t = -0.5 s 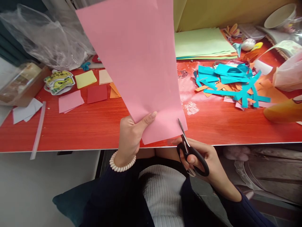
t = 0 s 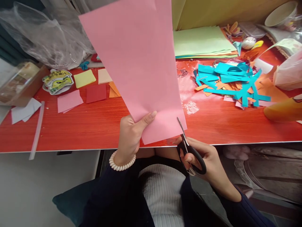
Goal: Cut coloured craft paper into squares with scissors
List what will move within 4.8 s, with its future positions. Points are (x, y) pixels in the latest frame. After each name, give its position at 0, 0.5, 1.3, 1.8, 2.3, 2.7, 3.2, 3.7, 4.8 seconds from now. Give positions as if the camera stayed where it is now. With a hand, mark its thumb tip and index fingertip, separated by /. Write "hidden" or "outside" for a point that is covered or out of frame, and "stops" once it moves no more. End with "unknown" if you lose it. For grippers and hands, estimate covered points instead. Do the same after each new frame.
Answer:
large pink paper sheet: (143, 73) (145, 73) (153, 87) (156, 91) (157, 95) (159, 99) (166, 101) (165, 101) (166, 108)
black-handled scissors: (187, 149) (187, 148) (188, 147) (189, 146) (189, 145) (191, 144) (197, 141) (195, 141) (194, 139)
left hand: (157, 113)/(155, 108) (157, 114)/(157, 111) (162, 120)/(161, 118) (164, 122)/(164, 121) (166, 123)/(165, 125) (167, 125)/(167, 127) (170, 128)/(169, 132) (171, 129)/(170, 131) (171, 133)/(172, 131)
right hand: (181, 155)/(178, 153) (179, 154)/(181, 157) (180, 152)/(188, 159) (180, 152)/(184, 153) (181, 149)/(184, 153) (185, 149)/(186, 155) (201, 148)/(195, 159) (189, 146)/(195, 157) (182, 145)/(187, 149)

